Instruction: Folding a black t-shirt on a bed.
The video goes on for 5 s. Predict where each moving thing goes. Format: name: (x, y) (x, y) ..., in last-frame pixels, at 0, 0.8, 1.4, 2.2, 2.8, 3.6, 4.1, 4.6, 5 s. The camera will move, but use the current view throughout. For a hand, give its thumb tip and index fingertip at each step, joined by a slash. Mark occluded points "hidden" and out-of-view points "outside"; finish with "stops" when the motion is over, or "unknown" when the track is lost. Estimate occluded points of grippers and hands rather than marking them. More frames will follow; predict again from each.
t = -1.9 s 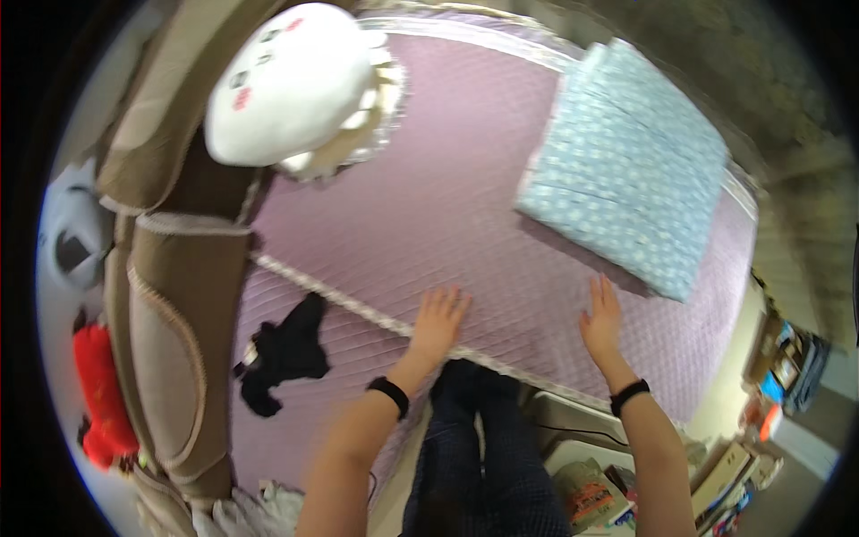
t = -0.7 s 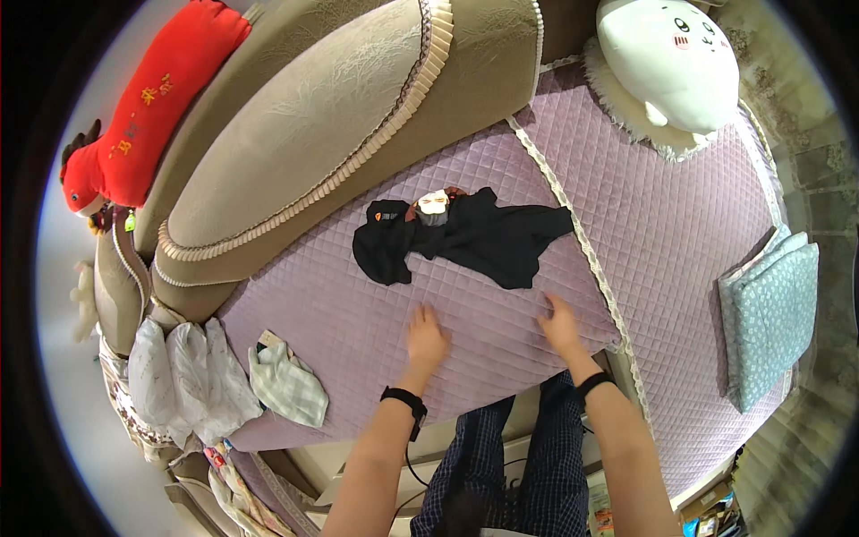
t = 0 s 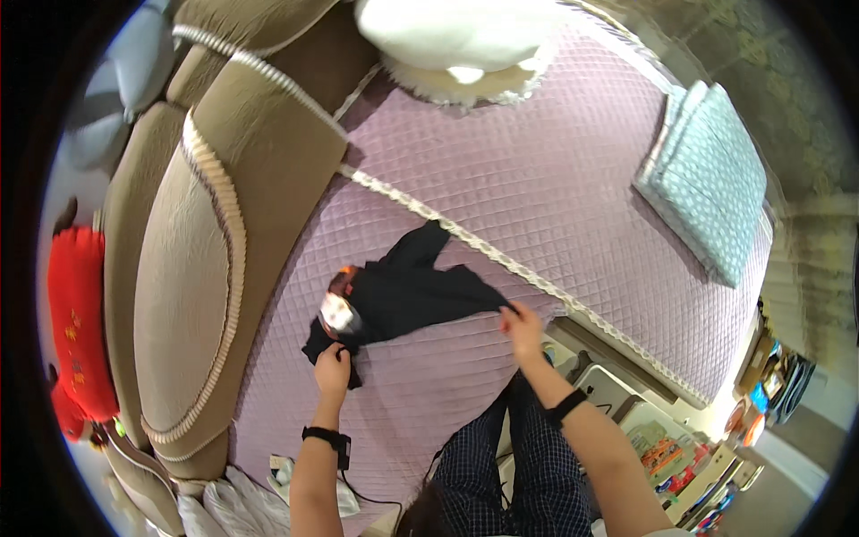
black printed t-shirt: (396, 297) (685, 295) (593, 242) (587, 211) (572, 218) (564, 233) (535, 243) (562, 201) (602, 191)
left hand: (343, 353)/(341, 351) (617, 149)/(609, 141) (513, 175)/(522, 156) (555, 143)/(550, 137) (520, 188)/(523, 183) (534, 263)/(545, 257) (580, 251)/(585, 240) (591, 116)/(599, 102) (548, 89)/(546, 76)
right hand: (503, 309)/(500, 310) (722, 363)/(715, 356) (628, 325)/(620, 325) (669, 268)/(665, 271) (632, 282)/(632, 281) (581, 257)/(580, 256) (548, 275)/(569, 264) (586, 243)/(587, 247) (695, 256)/(698, 262)

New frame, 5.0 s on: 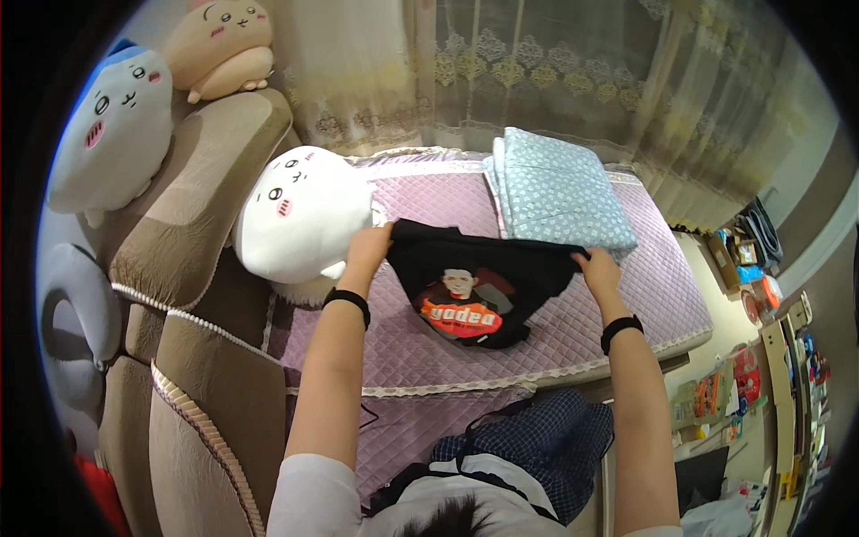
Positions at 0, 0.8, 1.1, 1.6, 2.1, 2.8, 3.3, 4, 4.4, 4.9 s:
black printed t-shirt: (476, 282) (498, 237) (479, 223) (457, 308) (463, 340) (454, 345) (452, 342) (474, 358) (471, 367) (472, 370)
left hand: (392, 242)/(384, 234) (361, 137)/(364, 126) (291, 78)/(285, 51) (368, 170)/(362, 158) (428, 300)/(404, 273) (385, 388)/(377, 389) (385, 384)/(378, 382) (395, 431)/(389, 430) (390, 467)/(375, 464) (402, 316)/(390, 310)
right hand: (575, 258)/(583, 258) (702, 170)/(692, 162) (769, 128)/(757, 126) (612, 175)/(614, 183) (522, 314)/(540, 297) (510, 375)/(520, 378) (513, 369)/(523, 373) (559, 407)/(558, 408) (556, 423)/(557, 424) (556, 353)/(564, 350)

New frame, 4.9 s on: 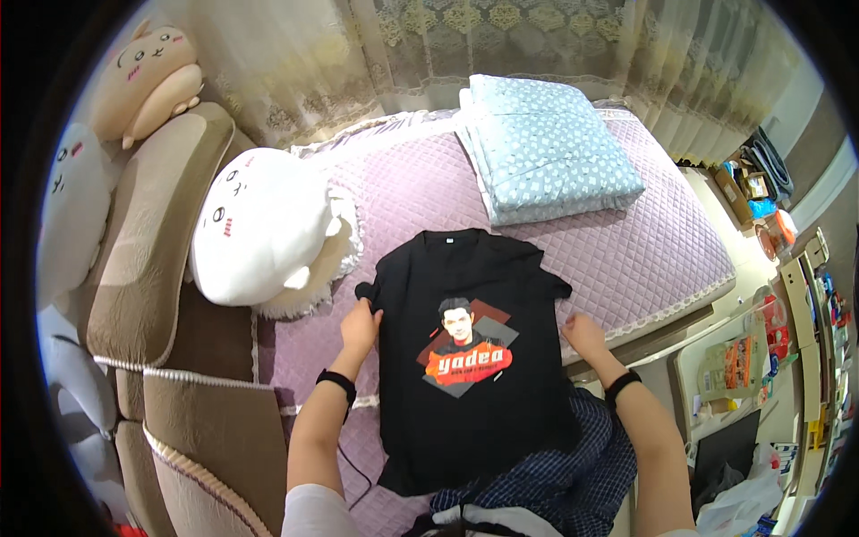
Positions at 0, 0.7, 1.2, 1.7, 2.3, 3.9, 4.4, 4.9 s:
black printed t-shirt: (470, 360) (468, 356) (465, 353) (463, 341) (459, 346) (469, 359) stops
left hand: (383, 314)/(369, 309) (339, 311)/(328, 304) (382, 274)/(374, 274) (419, 269)/(415, 247) (433, 273)/(423, 246) (406, 477)/(398, 476) (402, 492)/(383, 495) (367, 348)/(367, 363)
right hand: (563, 328)/(571, 322) (573, 266)/(578, 273) (526, 255)/(530, 250) (504, 265)/(497, 256) (491, 298)/(486, 275) (594, 425)/(589, 415) (587, 438)/(582, 424) (490, 453)/(484, 438)

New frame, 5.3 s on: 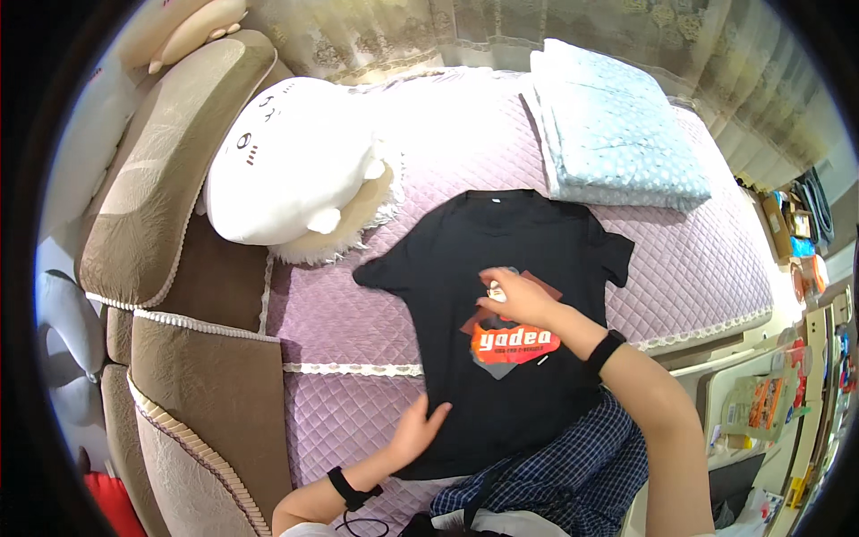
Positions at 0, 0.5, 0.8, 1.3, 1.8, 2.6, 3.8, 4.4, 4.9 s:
black printed t-shirt: (507, 330) (511, 370) (497, 343) (463, 97) (493, 297) (484, 328) (477, 329) (492, 334) (481, 334)
left hand: (447, 406)/(437, 396) (456, 513)/(475, 502) (385, 387)/(373, 378) (221, 154)/(223, 123) (384, 388)/(395, 378) (369, 443)/(373, 432) (334, 346)/(315, 339) (326, 403)/(312, 389) (344, 421)/(354, 412)
right hand: (493, 296)/(486, 284) (489, 310)/(477, 296) (586, 203)/(577, 191) (718, 83)/(714, 67) (637, 341)/(633, 332) (639, 383)/(632, 385) (561, 355)/(568, 326) (610, 382)/(615, 386) (609, 402)/(604, 397)

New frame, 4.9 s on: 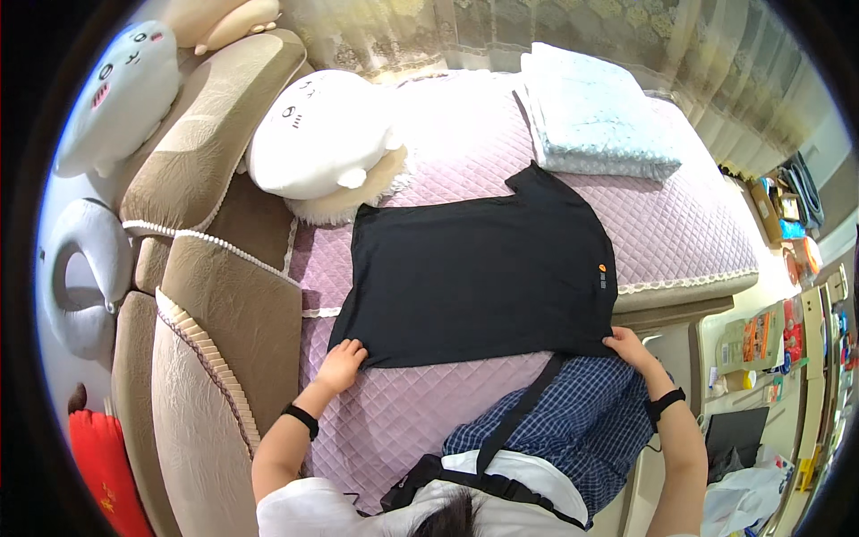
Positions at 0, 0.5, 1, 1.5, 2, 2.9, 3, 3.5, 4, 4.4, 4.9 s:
left hand: (354, 366)/(364, 357) (323, 362)/(328, 357) (323, 332)/(327, 332) (342, 336)/(338, 342) (335, 340)/(337, 344) (339, 339)/(331, 347) (337, 344)/(327, 344) (436, 338)/(446, 311) (360, 268)/(359, 254) (380, 237)/(379, 218) (361, 224)/(354, 223)
right hand: (602, 341)/(598, 338) (607, 335)/(608, 341) (608, 310)/(601, 306) (582, 337)/(591, 329) (603, 312)/(604, 313) (613, 336)/(622, 334) (612, 341)/(620, 332) (583, 339)/(581, 317) (613, 286)/(616, 288) (570, 210)/(582, 195) (564, 187)/(567, 183)

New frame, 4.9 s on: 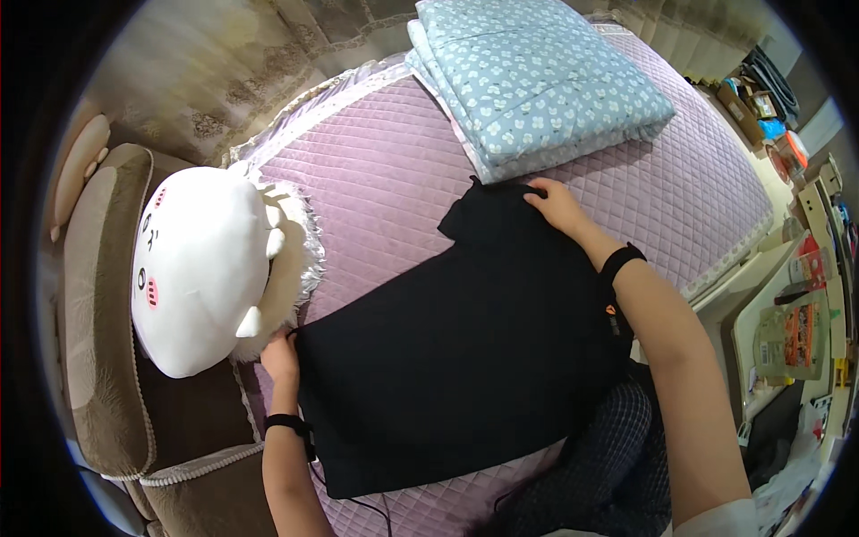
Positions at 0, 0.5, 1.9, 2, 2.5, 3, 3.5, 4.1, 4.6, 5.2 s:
black printed t-shirt: (463, 353) (461, 374) (460, 379) (452, 382) (461, 377) (446, 380) (452, 371) stops
left hand: (293, 336)/(286, 336) (288, 387)/(288, 382) (304, 373)/(301, 384) (296, 373)/(296, 385) (280, 360)/(281, 363) (273, 369)/(269, 363) (277, 365)/(271, 348) (285, 367)/(279, 352) (291, 351)/(293, 345) (290, 362)/(287, 348)
right hand: (527, 196)/(529, 186) (562, 265)/(554, 266) (570, 271)/(572, 275) (566, 263)/(566, 265) (574, 262)/(579, 250) (545, 261)/(551, 254) (547, 279)/(564, 264) (555, 298)/(568, 275) (565, 246)/(571, 245) (503, 291)/(500, 268)

